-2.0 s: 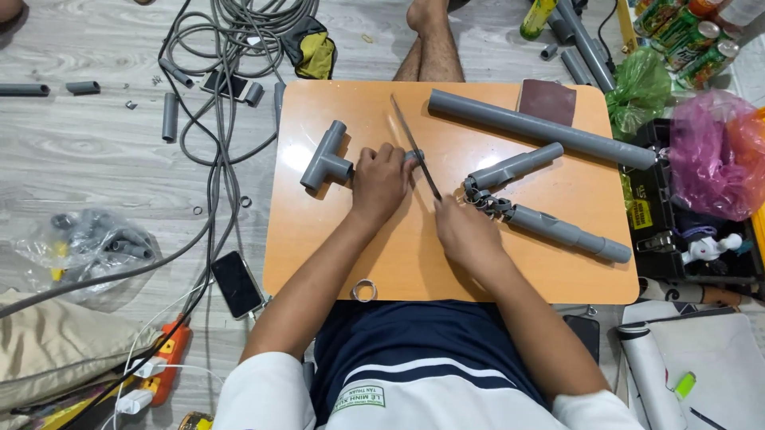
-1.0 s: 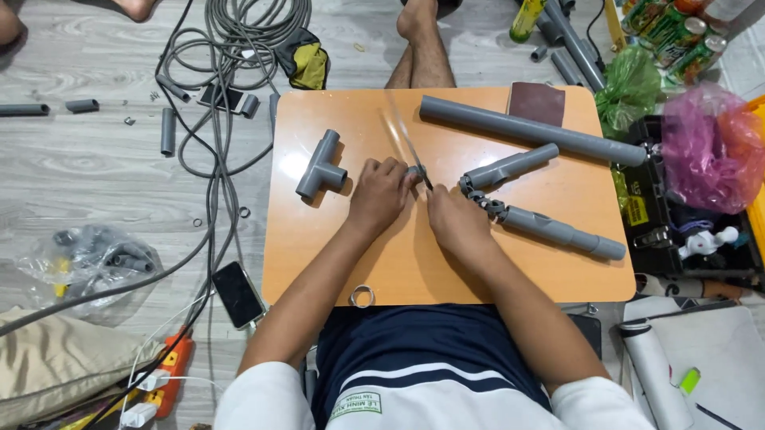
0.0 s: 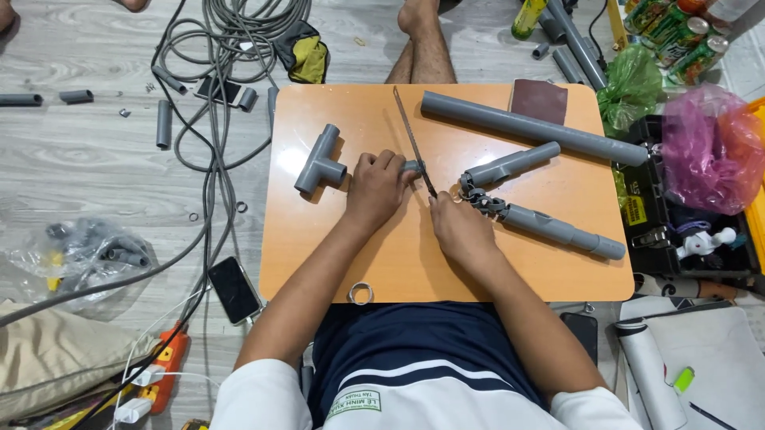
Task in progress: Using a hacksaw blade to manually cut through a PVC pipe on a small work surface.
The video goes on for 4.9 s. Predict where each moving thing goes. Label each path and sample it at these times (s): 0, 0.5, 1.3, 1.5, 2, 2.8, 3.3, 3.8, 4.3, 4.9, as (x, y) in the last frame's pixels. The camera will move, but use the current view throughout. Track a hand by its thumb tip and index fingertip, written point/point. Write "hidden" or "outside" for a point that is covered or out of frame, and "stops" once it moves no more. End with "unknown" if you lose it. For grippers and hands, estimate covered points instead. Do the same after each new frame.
hacksaw blade: (415, 142) (425, 137) (422, 122) (419, 122) (400, 136) (393, 140) (393, 139) (398, 146) (408, 152) (401, 144)
left hand: (413, 174)/(402, 164) (411, 172)/(402, 162) (417, 189)/(395, 160) (410, 182)/(396, 166) (407, 176)/(395, 160) (403, 178)/(391, 162) (401, 182)/(391, 163) (404, 177)/(390, 165) (402, 165)/(391, 171) (388, 157)/(386, 178)
right hand: (433, 204)/(443, 214) (439, 195)/(440, 217) (436, 192)/(444, 217) (437, 193)/(443, 216) (429, 202)/(429, 203) (430, 199)/(427, 200) (430, 198)/(428, 193) (430, 202)/(436, 205) (429, 215)/(438, 225) (429, 209)/(439, 215)

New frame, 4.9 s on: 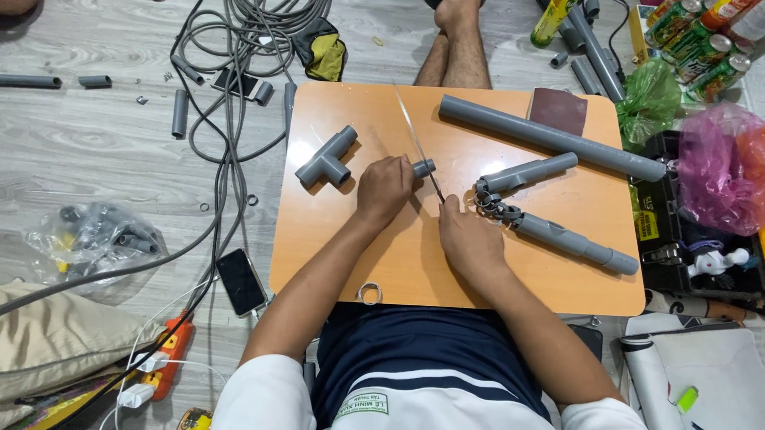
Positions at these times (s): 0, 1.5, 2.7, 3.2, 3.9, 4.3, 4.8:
hacksaw blade: (420, 147) (404, 129) (406, 132) (408, 130) (409, 128) (431, 108) (416, 134)
short gray PVC pipe: (417, 171) (409, 160) (400, 163) (400, 162) (401, 160) (407, 157) (411, 167)
left hand: (406, 160)/(401, 181) (403, 152)/(408, 164) (415, 170)/(402, 154) (418, 168)/(404, 155) (416, 168)/(398, 156) (417, 157)/(406, 153) (418, 173)/(403, 166)
right hand: (444, 213)/(454, 220) (444, 196)/(448, 214) (442, 198)/(450, 217) (443, 196)/(449, 215) (442, 193)/(448, 213) (453, 185)/(452, 201) (443, 194)/(454, 208)

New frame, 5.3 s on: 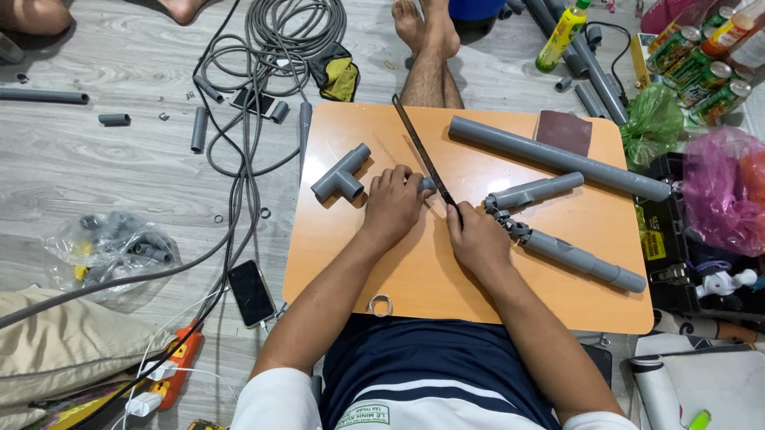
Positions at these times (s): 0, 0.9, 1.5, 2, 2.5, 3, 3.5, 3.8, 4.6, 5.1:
left hand: (427, 193)/(417, 180) (417, 177)/(413, 163) (416, 175)/(415, 175) (418, 180)/(412, 183) stops
right hand: (450, 208)/(459, 223) (451, 204)/(453, 213) (448, 205)/(447, 205) (445, 206)/(445, 207) (447, 208)/(452, 215) (448, 230)/(458, 236) (439, 210)/(449, 215) (448, 225)/(458, 231) (441, 216)/(451, 225) (441, 208)/(449, 218)

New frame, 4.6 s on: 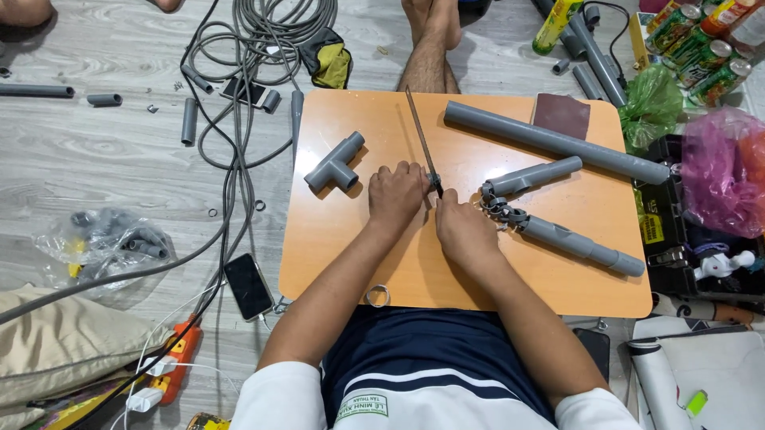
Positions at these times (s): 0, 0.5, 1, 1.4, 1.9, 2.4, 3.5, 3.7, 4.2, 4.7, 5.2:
hacksaw blade: (423, 141) (421, 135) (428, 125) (421, 134) (425, 128) (417, 134) (432, 170) (414, 135) (437, 181) (433, 175) (426, 146)
right hand: (441, 205)/(451, 213) (440, 197)/(449, 207) (446, 185)/(449, 204) (441, 190)/(450, 207) (447, 185)/(453, 205) (440, 188)/(449, 205) (459, 232)/(469, 241) (443, 198)/(448, 204) (468, 246)/(475, 253) (460, 238)/(468, 248) (445, 209)/(456, 216)

